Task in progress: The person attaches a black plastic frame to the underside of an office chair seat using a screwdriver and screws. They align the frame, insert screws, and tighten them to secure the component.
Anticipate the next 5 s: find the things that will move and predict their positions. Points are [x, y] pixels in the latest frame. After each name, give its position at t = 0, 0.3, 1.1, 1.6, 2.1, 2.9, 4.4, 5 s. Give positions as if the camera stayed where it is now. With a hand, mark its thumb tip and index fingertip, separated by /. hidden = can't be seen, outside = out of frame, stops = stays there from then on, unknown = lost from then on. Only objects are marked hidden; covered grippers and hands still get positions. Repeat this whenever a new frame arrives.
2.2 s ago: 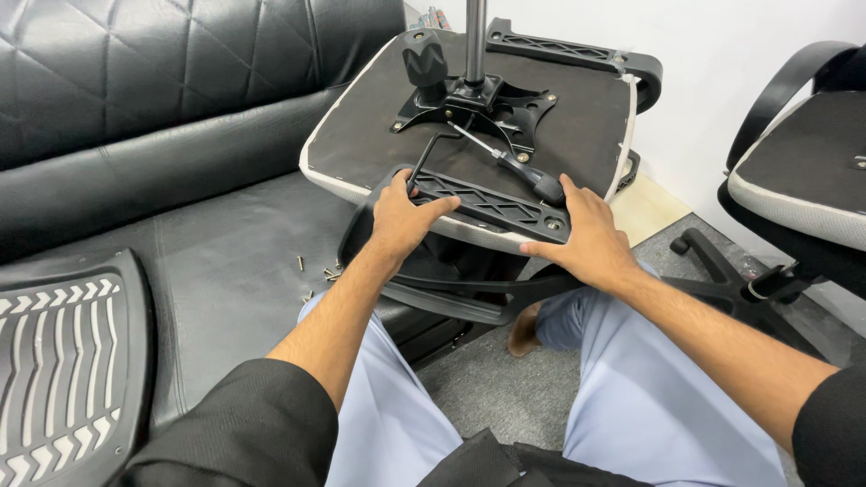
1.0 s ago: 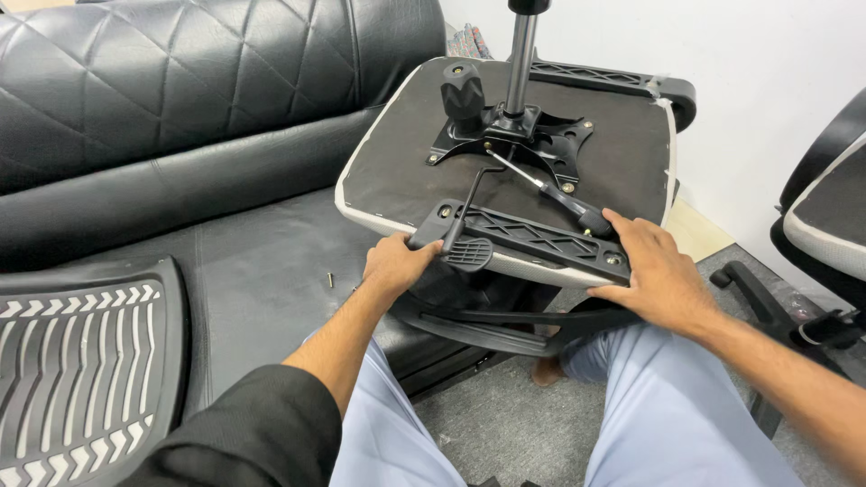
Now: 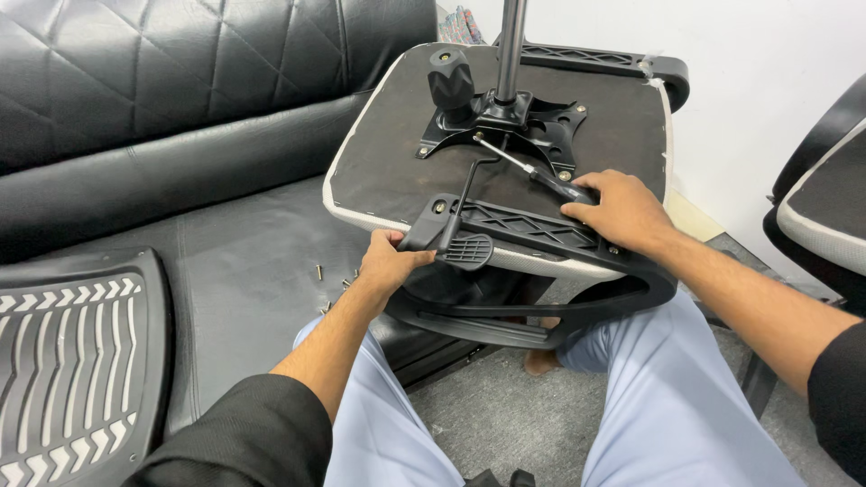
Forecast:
large black-handled screwdriver: [549, 181] [516, 143] [462, 174] [415, 207] [434, 222] [452, 210] [448, 221] [445, 220]
small metal screw: hidden hidden hidden [579, 216] hidden hidden [544, 219] [544, 219]
left hand: [432, 257]/[401, 241] [417, 176]/[420, 178] [452, 150]/[455, 163] [404, 172]/[406, 171] [456, 188]/[451, 186] [464, 199]/[454, 193] [467, 203]/[458, 209] [466, 201]/[458, 212]
right hand: [569, 208]/[574, 189] [538, 170]/[533, 176] [520, 203]/[514, 186] [588, 215]/[581, 206] [553, 219]/[559, 216] [562, 206]/[561, 199] [647, 150]/[627, 166] [651, 165]/[656, 169]

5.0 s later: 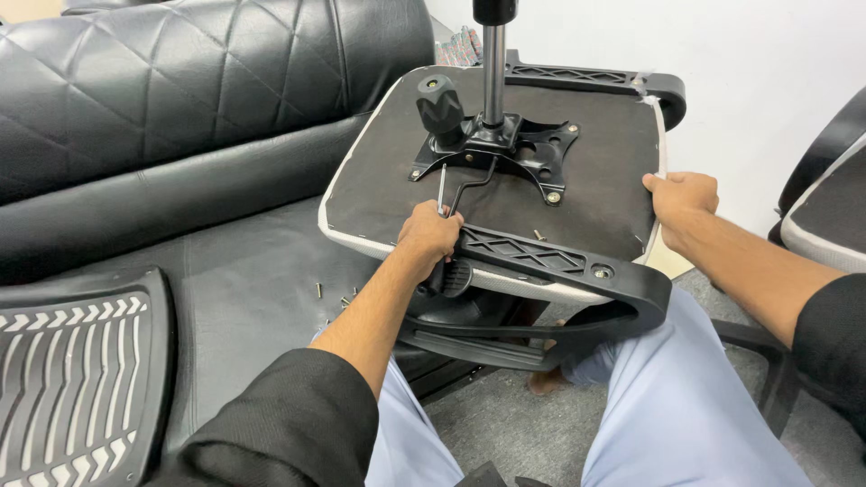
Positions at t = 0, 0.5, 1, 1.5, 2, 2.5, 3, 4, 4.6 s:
office chair seat with armrests: [498, 183] [488, 182] [494, 193] [487, 193] [495, 188] [495, 196] [495, 196] [489, 164] [477, 170]
large black-handled screwdriver: [438, 237] [430, 241] [441, 246] [436, 250] [397, 254] [417, 207] [396, 196] [491, 227] [561, 211]
small metal screw: [539, 234] [539, 234] hidden hidden hidden [421, 176] hidden hidden [291, 218]
left hand: [461, 217]/[453, 227] [455, 209]/[453, 218] [436, 209]/[453, 203] [437, 208]/[452, 207] [400, 211]/[405, 216] [394, 173]/[419, 162] [376, 168]/[398, 167] [358, 191]/[360, 208] [372, 166]/[331, 178]
right hand: [648, 180]/[653, 184] [629, 216]/[643, 218] [440, 260]/[445, 231] [453, 240]/[441, 248] [536, 243]/[550, 249] [431, 173]/[426, 181] [404, 228]/[407, 234] [457, 244]/[468, 247] [537, 242]/[550, 227]

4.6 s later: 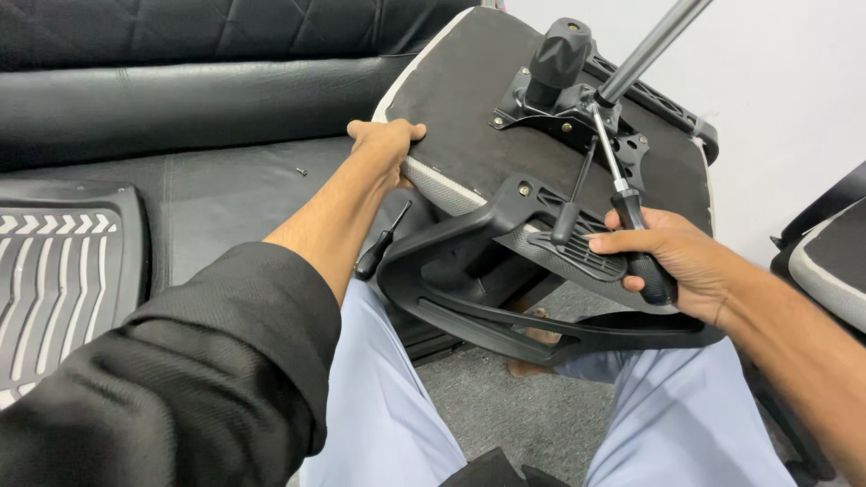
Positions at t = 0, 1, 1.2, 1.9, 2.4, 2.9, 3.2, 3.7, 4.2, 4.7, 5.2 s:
office chair seat with armrests: [548, 152] [540, 128] [529, 127] [548, 129] [566, 142] [575, 140] [566, 137] [567, 140] stops
large black-handled screwdriver: [629, 212] [615, 206] [606, 209] [604, 214] [600, 222] [599, 220] [598, 220] [596, 225] [597, 224] [698, 214] [693, 199]
left hand: [418, 128]/[369, 133] [455, 50]/[437, 42] [470, 46]/[453, 37] [429, 77]/[419, 68] [392, 115]/[374, 129] [434, 116]/[401, 80] [468, 114]/[431, 77] [471, 120]/[431, 110] [461, 115]/[418, 85] [581, 208]/[540, 185] [540, 225]/[535, 179]
right hand: [597, 240]/[611, 226] [604, 240]/[615, 202] [599, 243]/[606, 199] [598, 250]/[610, 210] [584, 262]/[610, 225] [581, 262]/[611, 225] [583, 260]/[608, 221] [581, 265]/[607, 223] [584, 256]/[604, 220] [688, 231]/[697, 237] [687, 217]/[693, 209]

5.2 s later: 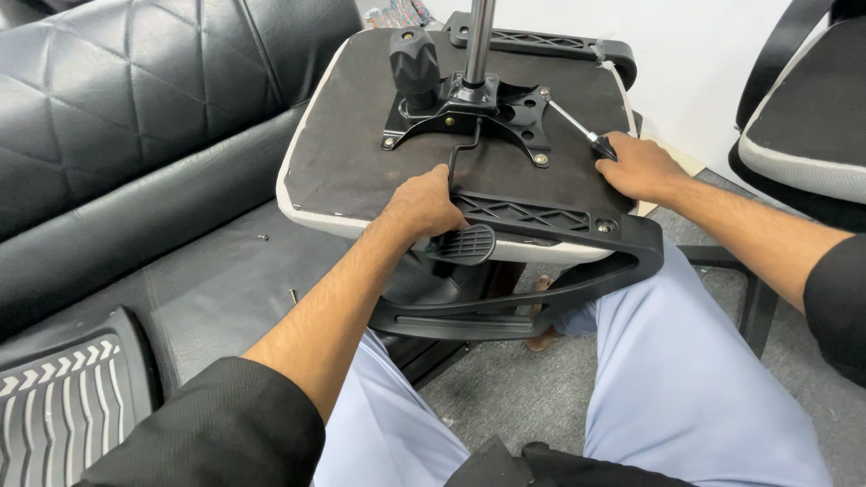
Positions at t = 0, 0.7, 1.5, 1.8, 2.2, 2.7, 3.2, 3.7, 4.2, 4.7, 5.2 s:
office chair seat with armrests: [460, 142] [461, 144] [455, 138] [454, 137] [458, 141] [454, 143] [465, 139] [491, 158] [487, 176] [467, 187] [469, 188]
large black-handled screwdriver: [602, 146] [610, 144] [621, 162] [613, 165] [610, 189] [613, 176] [639, 167] [650, 209] [635, 257] [612, 301] [548, 268]
left hand: [462, 226]/[445, 183] [455, 229]/[439, 200] [403, 187]/[419, 161] [405, 204]/[415, 167] [387, 199]/[406, 162] [378, 198]/[399, 163] [363, 199]/[390, 162] [426, 188]/[426, 157] [490, 268]/[502, 278] [443, 271]/[461, 283] [425, 263]/[441, 280]
right hand: [602, 164]/[608, 155] [607, 163]/[609, 160] [606, 183]/[615, 174] [593, 180]/[597, 169] [585, 200]/[604, 166] [592, 171]/[598, 186] [607, 152]/[619, 167] [605, 191]/[615, 206] [594, 229]/[599, 249] [574, 284]/[570, 297] [547, 314]/[557, 259]

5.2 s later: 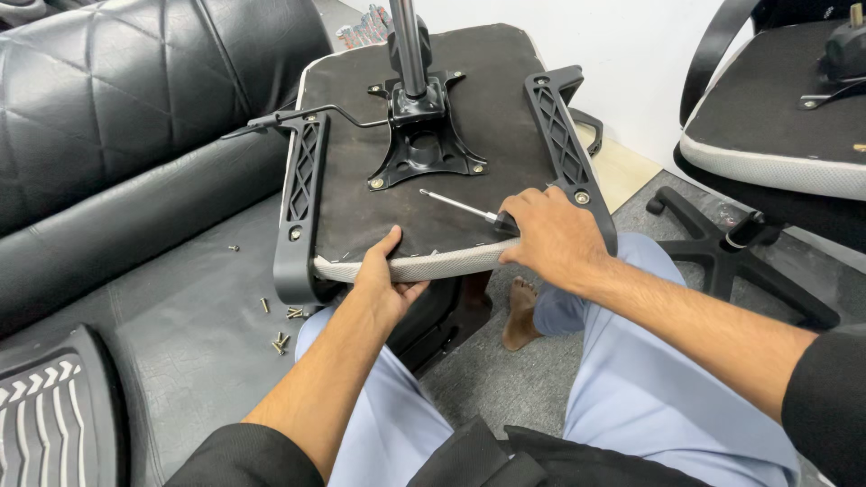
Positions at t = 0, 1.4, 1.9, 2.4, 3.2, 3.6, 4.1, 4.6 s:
office chair seat with armrests: [433, 156] [423, 151] [419, 152] [417, 148] [350, 172] [336, 187] [346, 197] [348, 199]
large black-handled screwdriver: [501, 222] [503, 229] [556, 173] [564, 173] [454, 265] [387, 286] [402, 303] [407, 302]
left hand: [395, 227]/[411, 247] [413, 248]/[434, 278] [398, 236]/[409, 252] [388, 223]/[404, 242] [227, 210]/[232, 236] [203, 242]/[193, 263] [329, 288]/[321, 258] [402, 353]/[346, 262]
right hand: [499, 262]/[509, 215] [499, 259]/[502, 225] [546, 195]/[561, 139] [545, 197]/[564, 189] [410, 273]/[422, 273] [346, 300]/[346, 309] [364, 313]/[358, 337] [378, 313]/[381, 329]

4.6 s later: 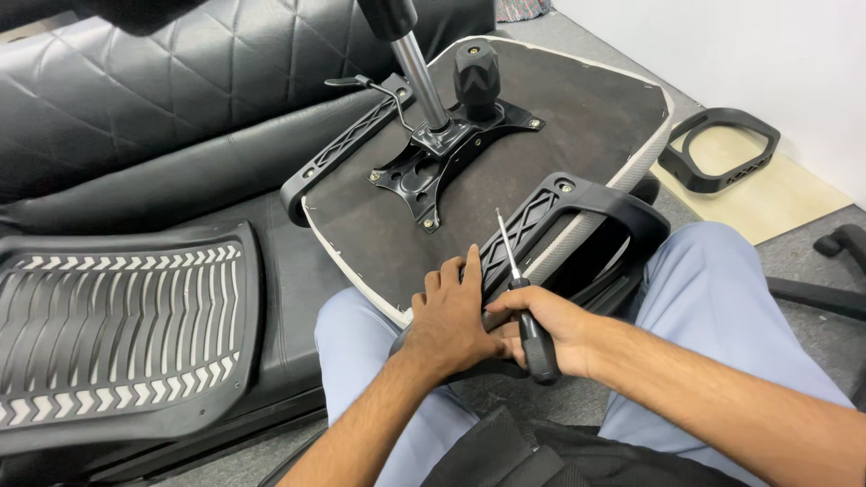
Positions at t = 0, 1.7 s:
office chair seat with armrests: [480, 183] [506, 194]
left hand: [509, 354]/[468, 248] [464, 344]/[474, 260]
right hand: [491, 306]/[492, 321] [558, 90]/[561, 72]

